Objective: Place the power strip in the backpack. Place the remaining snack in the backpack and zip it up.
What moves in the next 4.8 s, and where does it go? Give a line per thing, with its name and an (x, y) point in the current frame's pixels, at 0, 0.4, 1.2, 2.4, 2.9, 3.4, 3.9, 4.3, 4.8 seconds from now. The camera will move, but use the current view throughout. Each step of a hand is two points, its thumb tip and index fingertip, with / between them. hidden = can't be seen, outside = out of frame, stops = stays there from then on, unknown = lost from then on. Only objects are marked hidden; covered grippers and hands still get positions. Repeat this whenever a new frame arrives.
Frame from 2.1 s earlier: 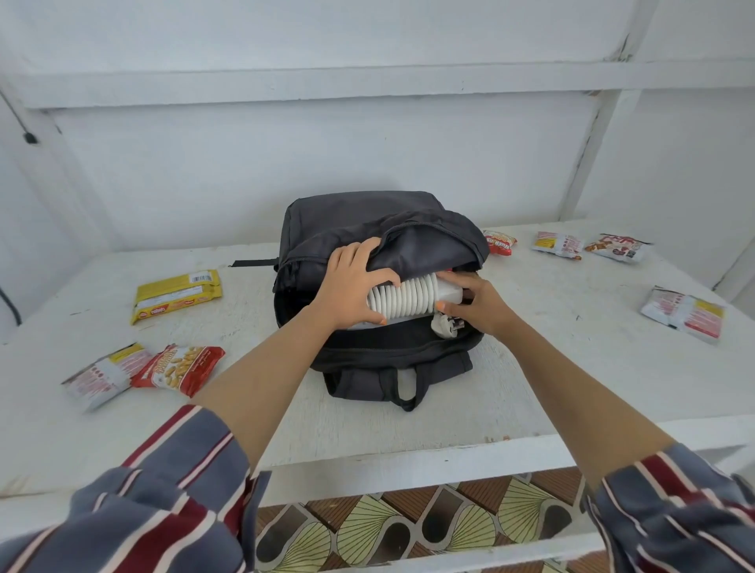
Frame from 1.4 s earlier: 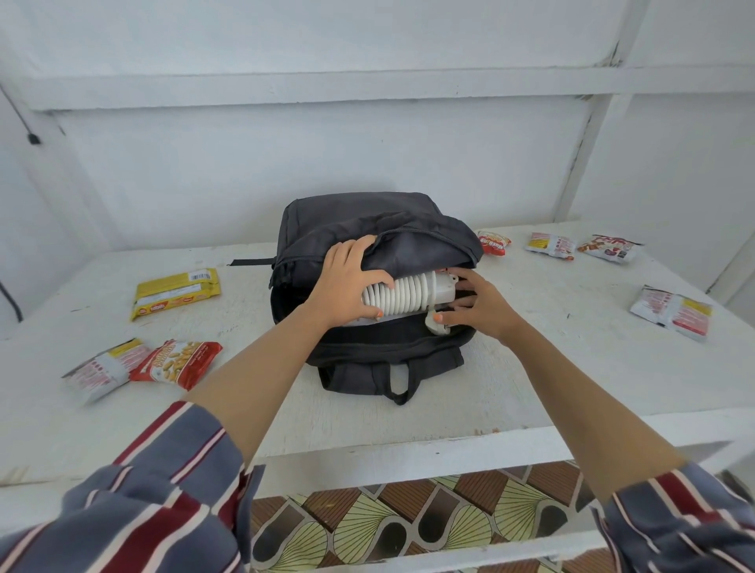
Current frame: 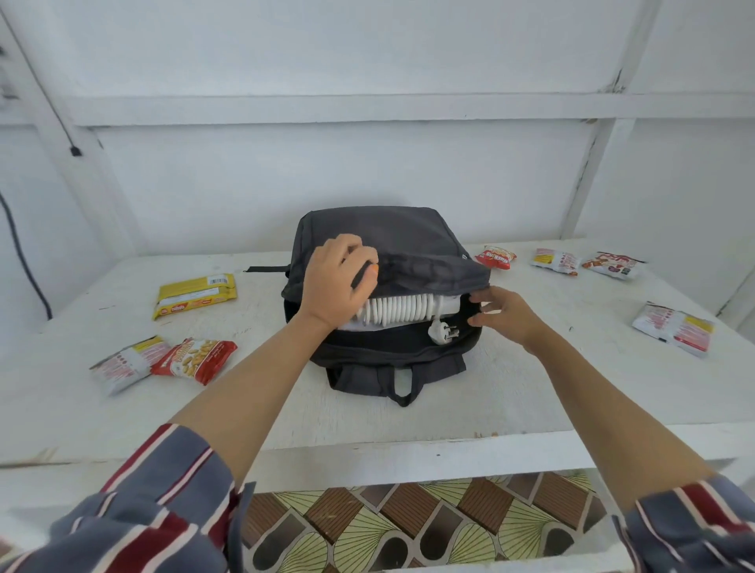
red snack packet: (195, 359) (195, 359) (195, 359) (185, 357) (192, 340) (340, 264) (434, 243) (429, 249) (420, 269)
white snack packet with yellow and pink print: (130, 363) (130, 363) (130, 363) (122, 358) (127, 345) (259, 272) (378, 237) (391, 238) (384, 227)
left hand: (368, 260)/(370, 258) (370, 313)/(371, 306) (310, 304)/(313, 301) (144, 380)/(149, 333) (150, 366)/(161, 332) (283, 295)/(292, 258) (383, 265)/(391, 232) (394, 266)/(400, 237) (378, 290)/(387, 272)
right hand: (470, 321)/(469, 294) (477, 338)/(464, 330) (467, 286)/(451, 273) (178, 379)/(182, 329) (192, 361)/(188, 323) (335, 287)/(336, 244) (433, 262)/(430, 225) (429, 266)/(429, 232) (420, 284)/(419, 250)

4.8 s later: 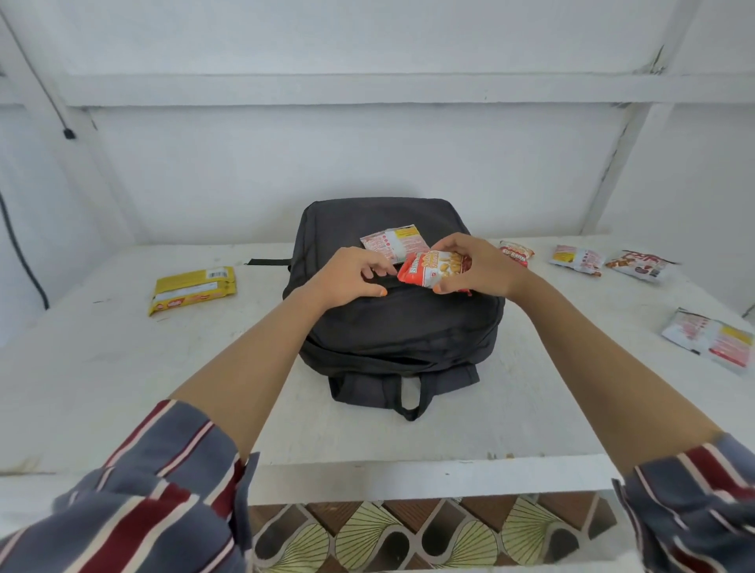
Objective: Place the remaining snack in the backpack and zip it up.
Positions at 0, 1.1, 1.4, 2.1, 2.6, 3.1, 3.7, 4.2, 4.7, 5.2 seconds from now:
red snack packet: (433, 269) (401, 276) (393, 271) (393, 261) (394, 252) stops
white snack packet with yellow and pink print: (395, 243) (395, 243) (395, 243) (395, 243) (395, 243) (391, 222) (410, 219) (386, 285) stops
left hand: (386, 291)/(396, 271) (381, 261)/(397, 240) (381, 256)/(396, 236) (385, 259)/(399, 241) (385, 263)/(397, 246) (382, 270)/(395, 252) (375, 268)/(394, 243) (371, 263)/(392, 238) (384, 262)/(395, 236) (384, 262)/(395, 237)
right hand: (432, 287)/(432, 249) (411, 288)/(417, 266) (411, 277)/(412, 256) (385, 253)/(378, 272) (426, 221)/(423, 206) (400, 233)/(392, 223) (449, 226)/(437, 206) (419, 284)/(401, 263) (397, 292)/(391, 263) (405, 295)/(395, 254)

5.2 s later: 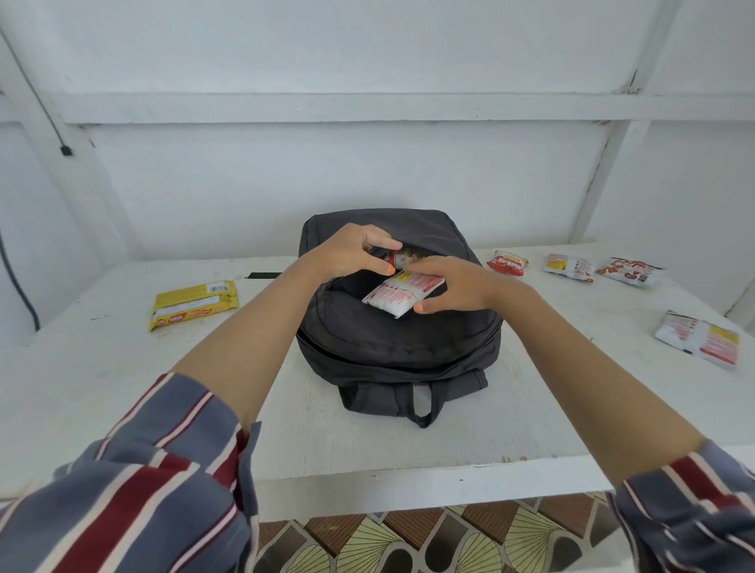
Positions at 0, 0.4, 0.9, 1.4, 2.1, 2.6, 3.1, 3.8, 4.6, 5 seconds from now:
black backpack: (398, 312) (398, 313) (397, 308) (397, 305) (398, 301) (392, 293) stops
white snack packet with yellow and pink print: (402, 292) (394, 294) (386, 275) (390, 269) hidden hidden hidden hidden hidden hidden
white snack packet with yellow and pink print: (697, 338) (697, 338) (697, 338) (697, 338) (697, 338) (697, 338) (697, 338) (666, 324) (624, 298) (632, 295)
white snack packet with yellow and pink print: (569, 267) (569, 267) (569, 267) (569, 267) (569, 267) (569, 267) (569, 267) (582, 267) (563, 271) (576, 248)
left hand: (391, 272)/(400, 247) (390, 270)/(400, 248) (388, 269)/(399, 247) (387, 267)/(400, 248) (387, 300)/(405, 285) (493, 271)/(497, 257) (615, 288)/(616, 274) (594, 274)/(592, 256) (567, 285)/(566, 260) (578, 268)/(574, 236)
right hand: (413, 304)/(401, 264) (404, 318)/(389, 303) (398, 298)/(385, 285) (385, 293)/(375, 276) (408, 305)/(395, 287) (516, 287)/(512, 265) (689, 329)/(686, 301) (651, 330)/(640, 296) (613, 304)/(598, 276) (620, 303)/(602, 272)

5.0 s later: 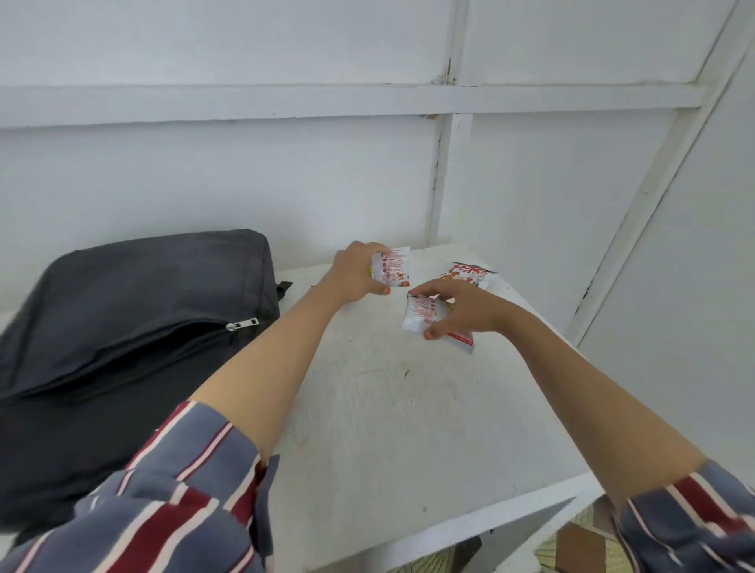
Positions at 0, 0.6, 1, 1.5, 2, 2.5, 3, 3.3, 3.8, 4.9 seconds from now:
black backpack: (118, 360) (118, 360) (118, 360) (118, 360) (136, 380) (134, 382) (132, 384) (132, 385) (127, 386) (118, 389)
white snack packet with yellow and pink print: (436, 321) (260, 342) (150, 398) (145, 388) (130, 399) (125, 402) (90, 382) (54, 393) (104, 356) (92, 357)
white snack packet with yellow and pink print: (388, 267) (182, 294) (54, 351) (80, 318) outside stops
left hand: (389, 292)/(387, 252) (188, 329)/(199, 265) (73, 381)/(95, 308) (111, 342)/(117, 283) (80, 384)/(90, 355) (49, 361)/(98, 350) (49, 353)/(101, 334) (59, 353)/(101, 333) (62, 358)/(95, 328) (66, 366)/(92, 349)
right hand: (423, 334)/(409, 295) (242, 358)/(221, 308) (128, 424)/(113, 369) (122, 410)/(107, 368) (104, 424)/(91, 383) (101, 422)/(89, 380) (93, 394)/(54, 354) (61, 447)/(54, 424) (102, 421)/(94, 378) (112, 384)/(88, 370)

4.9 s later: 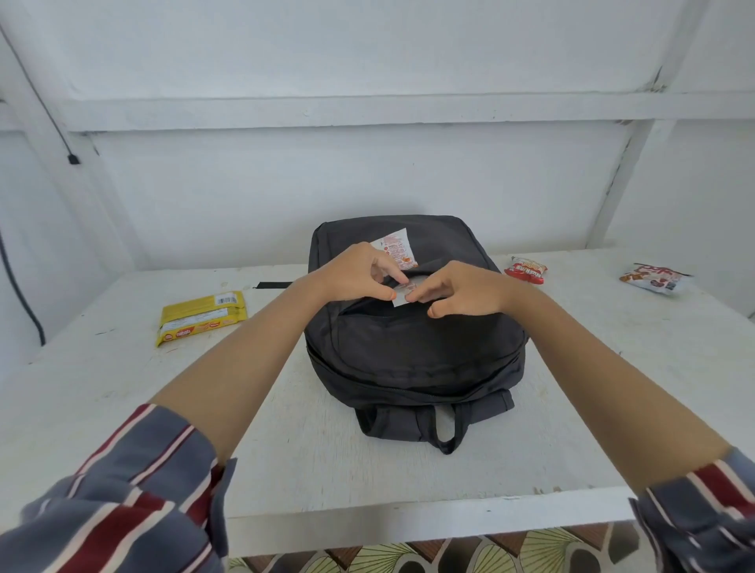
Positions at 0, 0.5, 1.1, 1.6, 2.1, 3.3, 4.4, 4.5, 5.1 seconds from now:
white snack packet with yellow and pink print: (393, 249) (372, 268) (382, 260) (468, 291) (421, 300) (376, 286) (395, 284) (398, 283) hidden
left hand: (395, 294)/(410, 285) (370, 284)/(367, 248) (372, 267)/(375, 241) (382, 308)/(396, 300) (374, 288)/(391, 266) (370, 281)/(389, 257) (373, 278)/(390, 256) (375, 281)/(390, 258) (393, 281)/(388, 293)
right hand: (429, 311)/(404, 300) (396, 270)/(387, 236) (400, 270)/(385, 237) (500, 293)/(484, 264) (441, 311)/(440, 281) (393, 294)/(394, 270) (414, 308)/(397, 294) (415, 309)/(399, 290) (434, 303)/(425, 283)

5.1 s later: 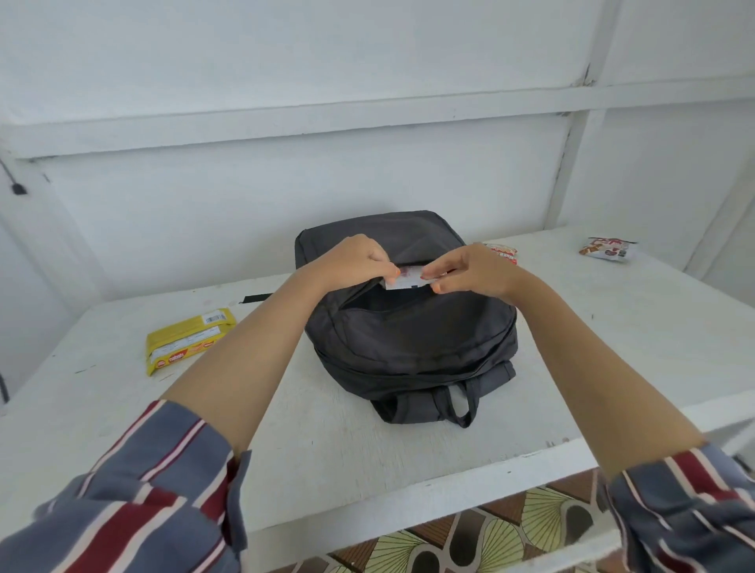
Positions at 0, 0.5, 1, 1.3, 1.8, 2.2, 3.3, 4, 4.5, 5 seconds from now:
red snack packet: (503, 253) (503, 253) (503, 253) (502, 259) (499, 259) (516, 240) (405, 244) (409, 240) stops
white snack packet with brown and red pictures: (606, 248) (606, 248) (606, 248) (608, 248) (593, 253) (580, 250) (451, 273) (450, 278) (446, 293) (414, 277)
left hand: (395, 274)/(391, 286) (510, 247)/(507, 243) (535, 257)/(529, 242) (524, 259)/(514, 242) (509, 264)/(505, 246) (521, 251)/(522, 231) (402, 260)/(414, 227) (410, 257)/(411, 234) (395, 283)/(407, 267) (384, 247)/(401, 255)
right hand: (435, 290)/(423, 273) (543, 282)/(539, 262) (630, 266)/(628, 246) (613, 261)/(611, 241) (597, 260)/(590, 243) (585, 261)/(574, 244) (455, 289)/(440, 266) (456, 293)/(437, 273) (456, 304)/(443, 287) (414, 282)/(418, 274)

